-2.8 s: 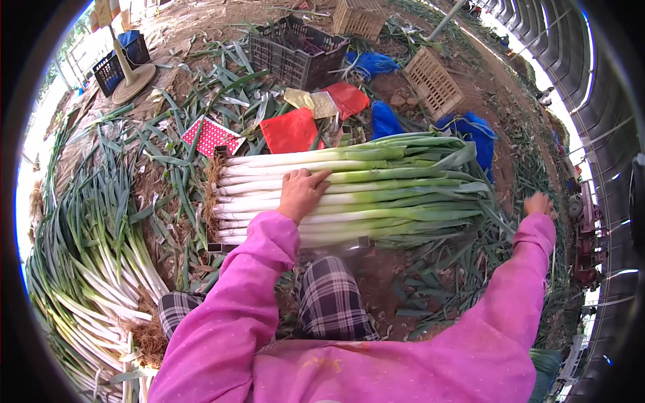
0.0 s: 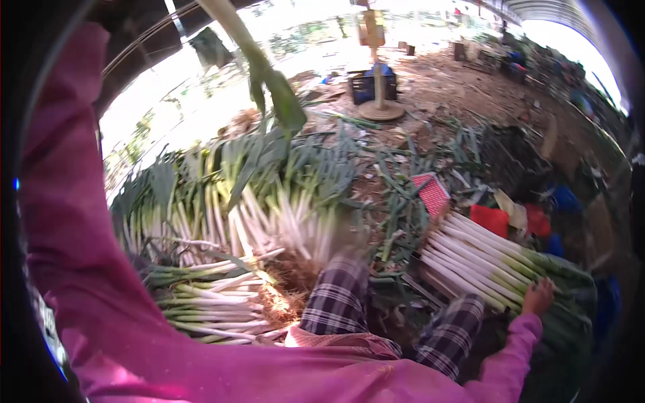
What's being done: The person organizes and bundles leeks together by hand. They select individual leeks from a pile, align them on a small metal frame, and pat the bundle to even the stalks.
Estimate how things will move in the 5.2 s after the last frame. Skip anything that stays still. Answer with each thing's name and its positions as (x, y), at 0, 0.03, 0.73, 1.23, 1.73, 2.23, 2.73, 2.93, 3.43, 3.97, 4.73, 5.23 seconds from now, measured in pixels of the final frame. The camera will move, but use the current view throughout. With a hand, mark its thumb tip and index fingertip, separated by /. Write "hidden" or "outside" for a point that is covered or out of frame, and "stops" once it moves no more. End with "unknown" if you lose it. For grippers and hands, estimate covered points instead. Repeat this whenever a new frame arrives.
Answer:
leek with long green leaves: (230, 20) (257, 8) (525, 261) (521, 254) (523, 254) (513, 253) (512, 248) (512, 248) (512, 248) (512, 248) (512, 248) hidden
left hand: outside outside (483, 244)/(486, 232) (504, 260)/(510, 252) (498, 258)/(507, 250) (491, 256)/(495, 243) unknown
right hand: (543, 294)/(551, 288) (545, 299)/(553, 293) (529, 293)/(539, 288) (531, 299)/(541, 295) (546, 278)/(550, 272) (542, 280)/(544, 277) (527, 303)/(547, 272) unknown

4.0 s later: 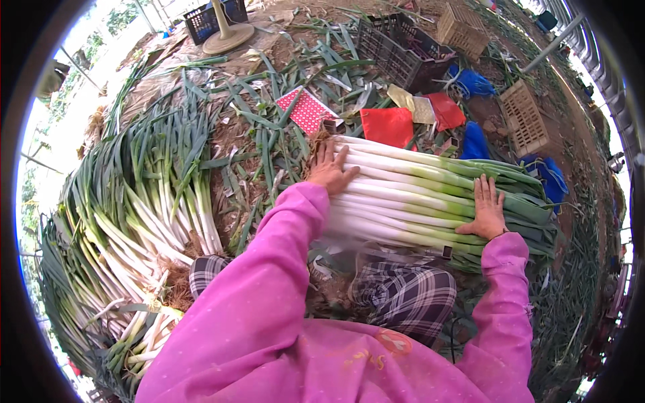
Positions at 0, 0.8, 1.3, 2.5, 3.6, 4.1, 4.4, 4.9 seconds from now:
leek with long green leaves: hidden hidden hidden (106, 248) (437, 197) (457, 193) (448, 203) (448, 197)
long green leek leaf: hidden hidden hidden hidden (515, 234) (526, 237) (517, 251) (524, 236)
left hand: (358, 167)/(343, 144) (345, 169)/(332, 147) (140, 255)/(132, 252) (109, 234)/(116, 235) (397, 192)/(408, 180) (458, 197)/(455, 183) (456, 208)/(452, 197) (447, 199)/(445, 191)
right hand: (459, 230)/(481, 177) (455, 226)/(477, 174) (477, 217)/(487, 173) (470, 215)/(487, 168) (453, 230)/(471, 212) (479, 227)/(494, 213) (498, 228)/(510, 213) (523, 239)/(522, 226)

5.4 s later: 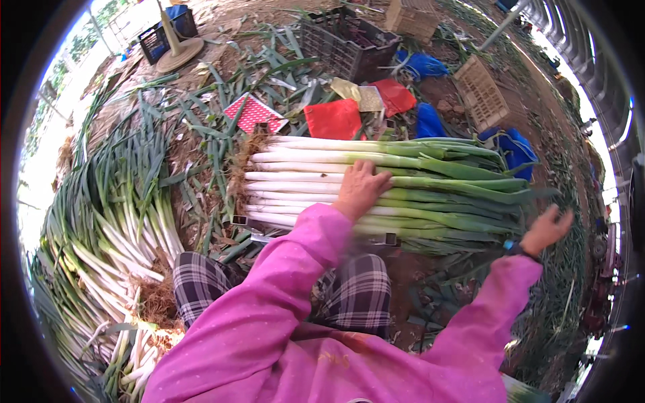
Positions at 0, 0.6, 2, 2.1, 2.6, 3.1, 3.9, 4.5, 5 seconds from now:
leek with long green leaves: hidden hidden (131, 109) (180, 72) (394, 172) (385, 171) (383, 171) hidden hidden
leek with long green leaves: hidden hidden hidden hidden hidden hidden hidden (92, 263) (84, 240)
left hand: (389, 182)/(387, 174) (243, 164)/(241, 168) (121, 117)/(127, 112) (169, 84)/(180, 73) (383, 174)/(387, 159) (380, 173)/(381, 164) (316, 157)/(315, 149) (230, 160)/(233, 149) (97, 252)/(94, 251)
right hand: (545, 209)/(552, 207) (439, 183)/(435, 174) (456, 186)/(453, 174) (448, 183)/(445, 171) (437, 195)/(437, 186) (438, 193)/(437, 183) (426, 186)/(433, 163) (463, 183)/(464, 162) (455, 175)/(455, 154)

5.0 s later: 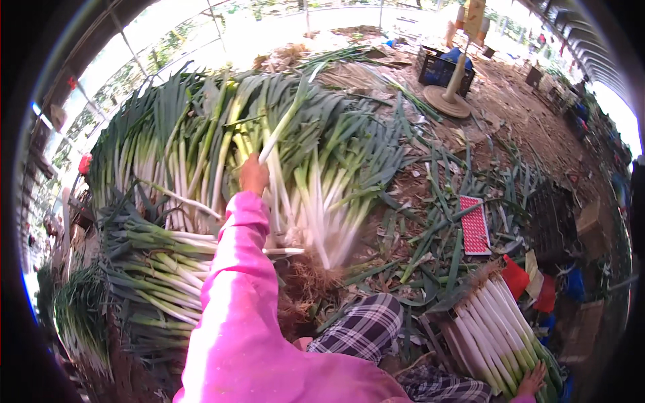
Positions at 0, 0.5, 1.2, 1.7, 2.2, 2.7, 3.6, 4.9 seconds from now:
leek with long green leaves: (272, 141) (568, 157) (527, 331) (526, 329) (521, 320) (519, 328) hidden hidden
left hand: (262, 159)/(259, 154) (543, 111)/(529, 99) (516, 321)/(524, 318) (511, 307)/(518, 305) (504, 302)/(509, 295) (496, 295)/(495, 288) (497, 286)/(505, 275) (380, 154)/(376, 145)
right hand: (527, 371)/(539, 359) (520, 364)/(534, 354) (516, 371)/(531, 361) (538, 358)/(544, 348) (540, 350)/(541, 340) (543, 353)/(542, 357) (502, 377)/(526, 353) (516, 365)/(534, 347)

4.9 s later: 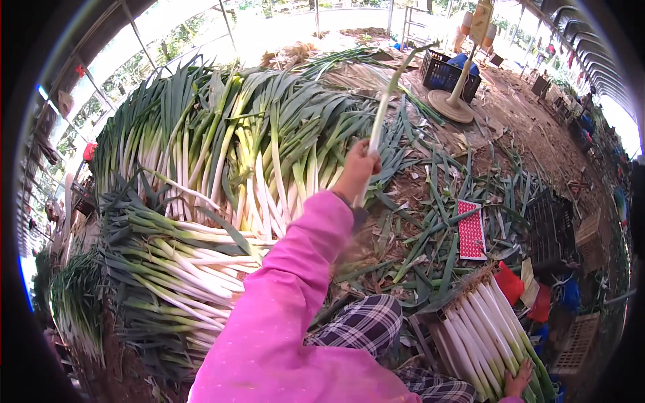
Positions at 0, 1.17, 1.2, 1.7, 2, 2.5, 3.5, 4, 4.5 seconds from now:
thin leek: (378, 126) (392, 208) stops
leek with long green leaves: hidden (434, 154) (453, 160) (518, 334) (520, 336) (518, 337) hidden hidden hidden
thick leek with broad leaves: hidden hidden hidden hidden hidden hidden (262, 161) (262, 160) (369, 179)
left hand: (377, 152)/(374, 143) (435, 154)/(433, 144) (454, 162)/(453, 151) (520, 332)/(526, 330) (516, 340)/(522, 342) (498, 323)/(503, 318) (277, 176)/(272, 170) (283, 161)/(274, 163) (377, 166)/(373, 172)
right hand: (507, 375)/(527, 357) (500, 377)/(523, 364) (501, 374)/(523, 361) (495, 370)/(518, 360) (497, 370)/(518, 361) (504, 367)/(523, 361) (518, 370)/(533, 364) stops

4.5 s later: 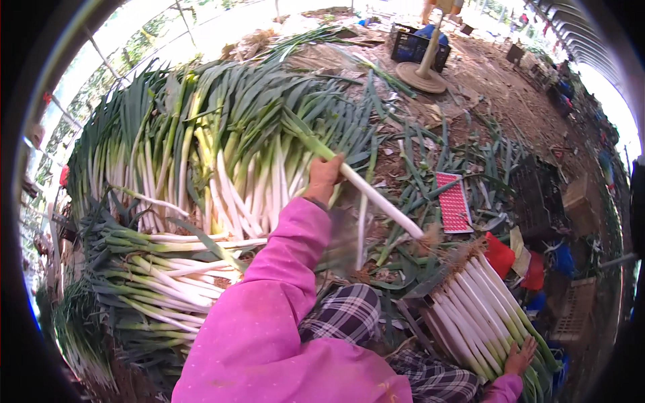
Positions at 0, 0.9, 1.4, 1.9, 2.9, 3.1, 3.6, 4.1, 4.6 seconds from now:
thick leek with broad leaves: (338, 164) (525, 311) (523, 316) (523, 320) hidden hidden hidden hidden hidden
leek with bushy roots: hidden hidden hidden hidden hidden hidden (311, 163) (495, 215) (513, 309)
left hand: (346, 150)/(342, 157) (516, 295)/(522, 292) (522, 321)/(520, 311) (518, 317)/(519, 311) (476, 254)/(476, 241) (310, 186)/(309, 183) (317, 172)/(315, 168) (501, 225)/(505, 196) (511, 301)/(517, 303)
right hand: (514, 344)/(530, 335) (503, 340)/(521, 335) (504, 340)/(522, 335) (510, 349)/(524, 340) (525, 344)/(536, 337) (528, 334)/(539, 328) (527, 344)/(538, 338) (523, 344)/(535, 340) (514, 346)/(528, 342)

